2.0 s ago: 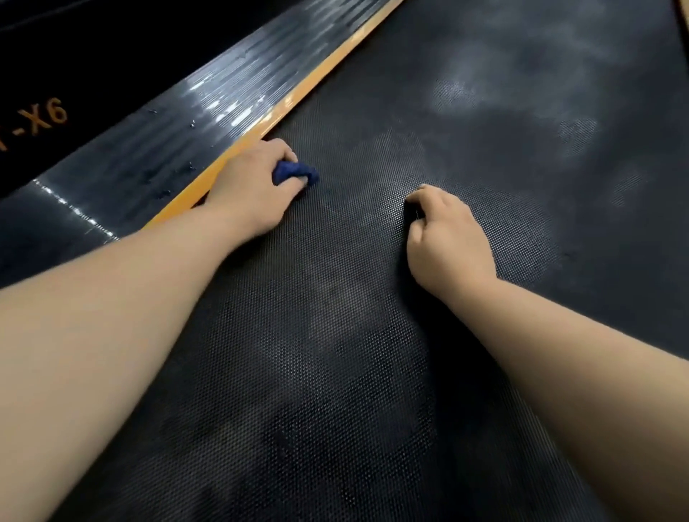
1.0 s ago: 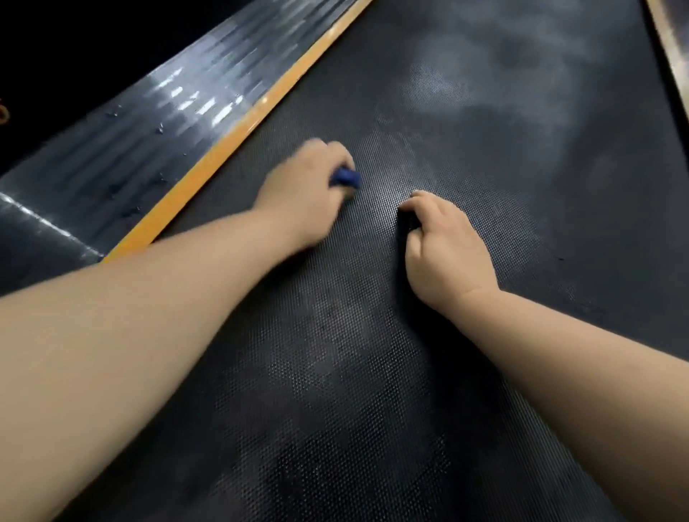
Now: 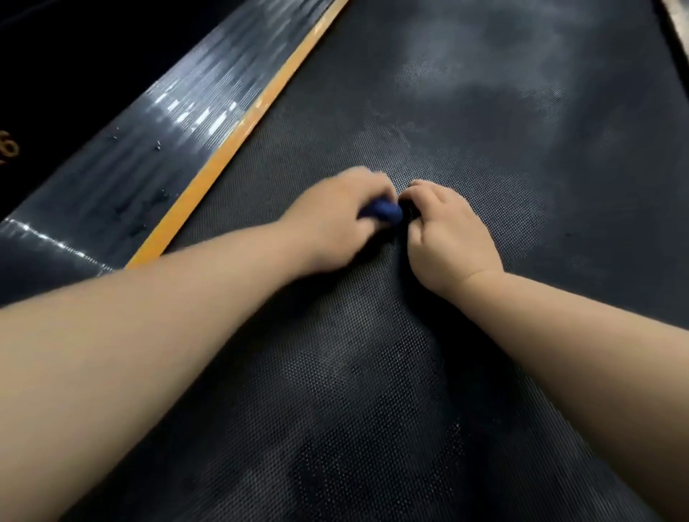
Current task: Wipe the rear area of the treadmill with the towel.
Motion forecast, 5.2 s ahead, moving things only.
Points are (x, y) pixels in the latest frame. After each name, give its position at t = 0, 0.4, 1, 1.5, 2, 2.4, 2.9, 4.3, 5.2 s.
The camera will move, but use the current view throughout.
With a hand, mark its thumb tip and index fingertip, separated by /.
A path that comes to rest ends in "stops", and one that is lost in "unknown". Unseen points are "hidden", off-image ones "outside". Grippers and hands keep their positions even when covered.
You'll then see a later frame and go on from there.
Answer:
blue towel: (380, 211) (354, 218) (270, 290) (230, 315) (192, 305) (149, 303) (149, 311) (149, 367) (209, 371)
left hand: (380, 217)/(390, 203) (335, 251)/(312, 154) (226, 365)/(208, 296) (164, 431)/(125, 328) (162, 437)/(106, 321) (166, 435)/(82, 311) (163, 441)/(81, 314) (143, 476)/(38, 348) (166, 450)/(141, 356)
right hand: (418, 221)/(403, 202) (406, 202)/(401, 177) (267, 309)/(249, 289) (227, 332)/(204, 306) (182, 317)/(155, 295) (150, 318)/(140, 289) (145, 322)/(129, 309) (153, 368)/(126, 344) (213, 369)/(198, 342)

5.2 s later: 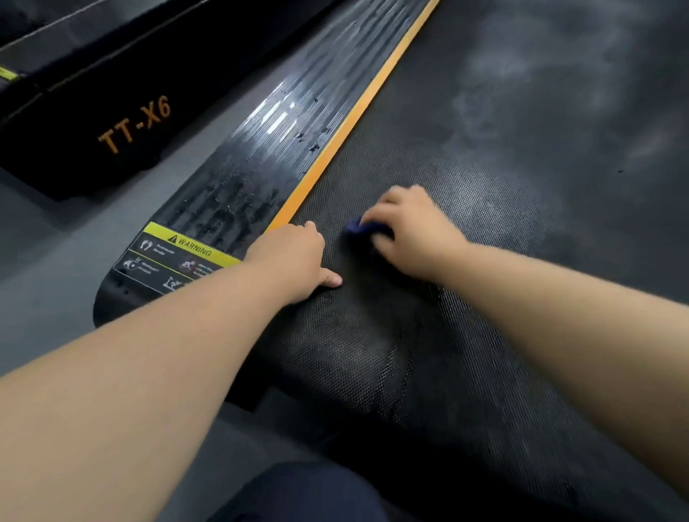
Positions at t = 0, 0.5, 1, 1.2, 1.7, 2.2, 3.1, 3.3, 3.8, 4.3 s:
blue towel: (369, 228) (404, 217) (458, 230) (438, 260) (431, 288) (416, 279) (614, 352) (592, 313) (585, 282) (640, 294)
left hand: (339, 275)/(314, 226) (341, 275)/(318, 231) (352, 274)/(365, 230) (378, 305)/(396, 231) (392, 311)/(401, 232) (389, 309)/(390, 225) (618, 399)/(662, 318) (585, 324)/(594, 307) (573, 284)/(590, 275) (628, 290)/(648, 282)
right hand: (373, 226)/(360, 213) (412, 217)/(406, 200) (454, 235)/(460, 215) (432, 282)/(441, 256) (430, 301)/(427, 272) (425, 281)/(409, 256) (681, 334)/(657, 298) outside outside outside

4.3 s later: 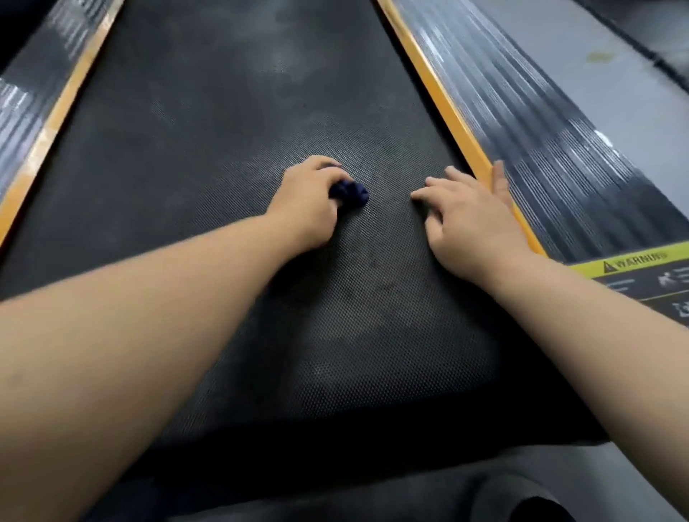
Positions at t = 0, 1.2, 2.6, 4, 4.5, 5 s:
blue towel: (348, 193) (410, 264) (453, 252) (417, 209) (410, 163) (462, 266)
left hand: (334, 195)/(347, 180) (385, 264)/(427, 242) (453, 254)/(463, 256) (382, 229)/(369, 170) (383, 234)/(372, 167) (380, 300)/(401, 215)
right hand: (427, 210)/(409, 190) (490, 200)/(475, 176) (514, 183)/(490, 169) (414, 212)/(405, 178) (422, 161)/(406, 147) (480, 261)/(450, 241)

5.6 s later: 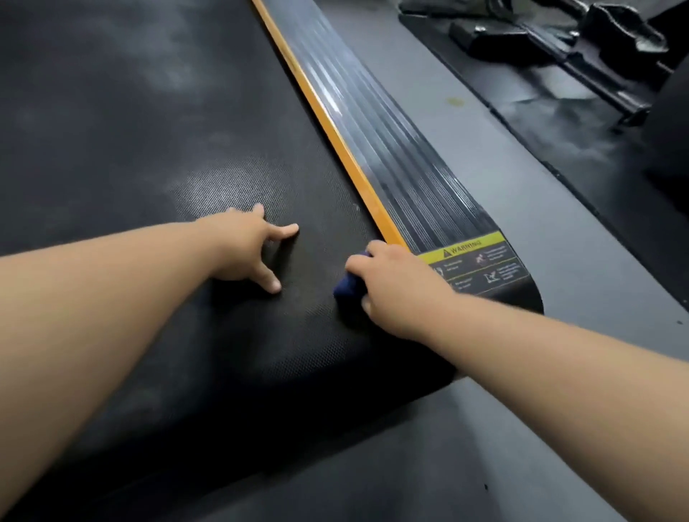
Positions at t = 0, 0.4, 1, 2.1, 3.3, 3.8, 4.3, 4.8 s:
blue towel: (351, 286) (350, 282) (365, 335) (336, 270) (217, 384) (181, 361) (149, 356) (144, 303)
left hand: (282, 293)/(298, 222) (301, 354)/(285, 282) (296, 363)/(283, 288) (237, 356)/(211, 289) (147, 360)/(134, 301) (114, 389)/(97, 326) (52, 419)/(21, 361) outside
right hand: (359, 284)/(346, 268) (351, 295)/(351, 267) (378, 342)/(359, 318) (344, 268)/(324, 253) (217, 386)/(196, 372) (157, 367)/(163, 347) (137, 354)/(137, 338) (131, 306)/(142, 288)

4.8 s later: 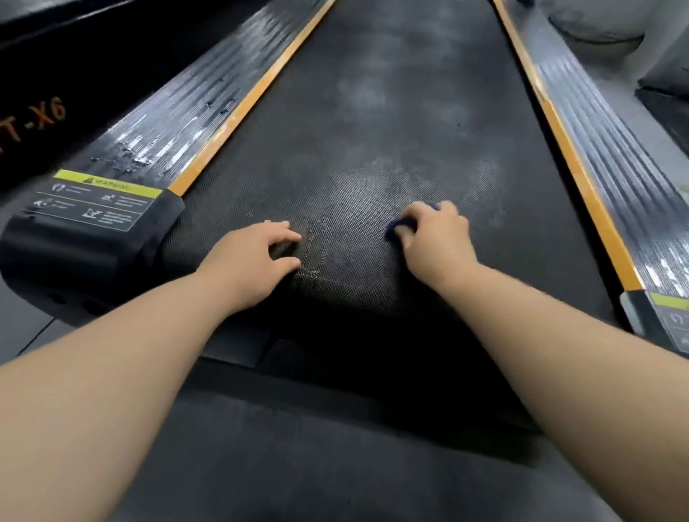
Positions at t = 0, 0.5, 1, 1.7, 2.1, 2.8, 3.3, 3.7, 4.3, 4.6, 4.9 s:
blue towel: (405, 225) (365, 262) (319, 216) (304, 217) (313, 227) (283, 244) (267, 235) (317, 254) (296, 245) (310, 180) (305, 193)
left hand: (298, 256)/(302, 231) (381, 293)/(377, 229) (304, 227)/(320, 202) (306, 225)/(306, 216) (306, 237)/(325, 217) (275, 257)/(296, 245) (259, 251)/(276, 241) (302, 268)/(305, 192) (231, 251)/(236, 230) (240, 236)/(247, 220) (253, 225)/(247, 218)
right hand: (395, 223)/(400, 216) (449, 216)/(443, 207) (438, 232)/(434, 231) (398, 242)/(394, 226) (396, 241)/(391, 226) (400, 241)/(393, 226) (400, 237)/(393, 224) (328, 278)/(329, 230) (294, 254)/(297, 243) (311, 185)/(310, 177) (301, 196)/(296, 186)

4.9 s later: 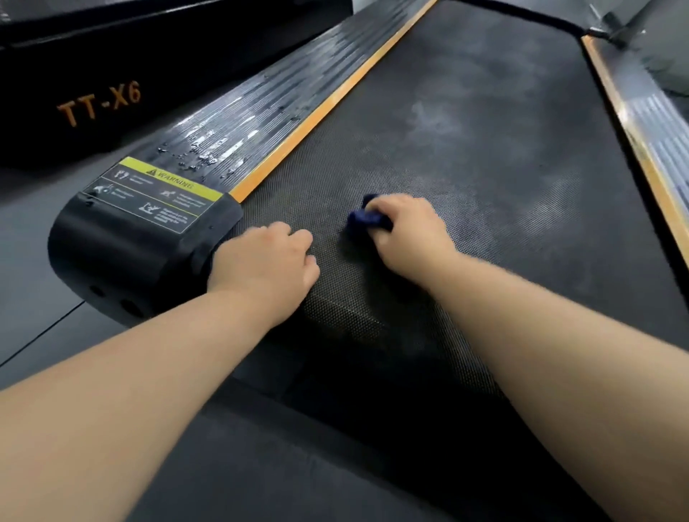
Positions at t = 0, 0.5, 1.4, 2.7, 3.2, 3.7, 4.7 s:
blue towel: (368, 219) (359, 192) (312, 239) (246, 222) (278, 201) (256, 216) (286, 181)
left hand: (310, 247)/(303, 237) (332, 244)/(330, 223) (209, 264)/(206, 229) (179, 262)/(205, 218) (177, 266)/(205, 228) (177, 268)/(203, 229) (191, 267)/(208, 227)
right hand: (364, 222)/(360, 210) (358, 202)/(347, 191) (311, 246)/(294, 232) (247, 225)/(255, 213) (279, 206)/(287, 193) (260, 225)/(240, 208) (296, 191)/(288, 175)

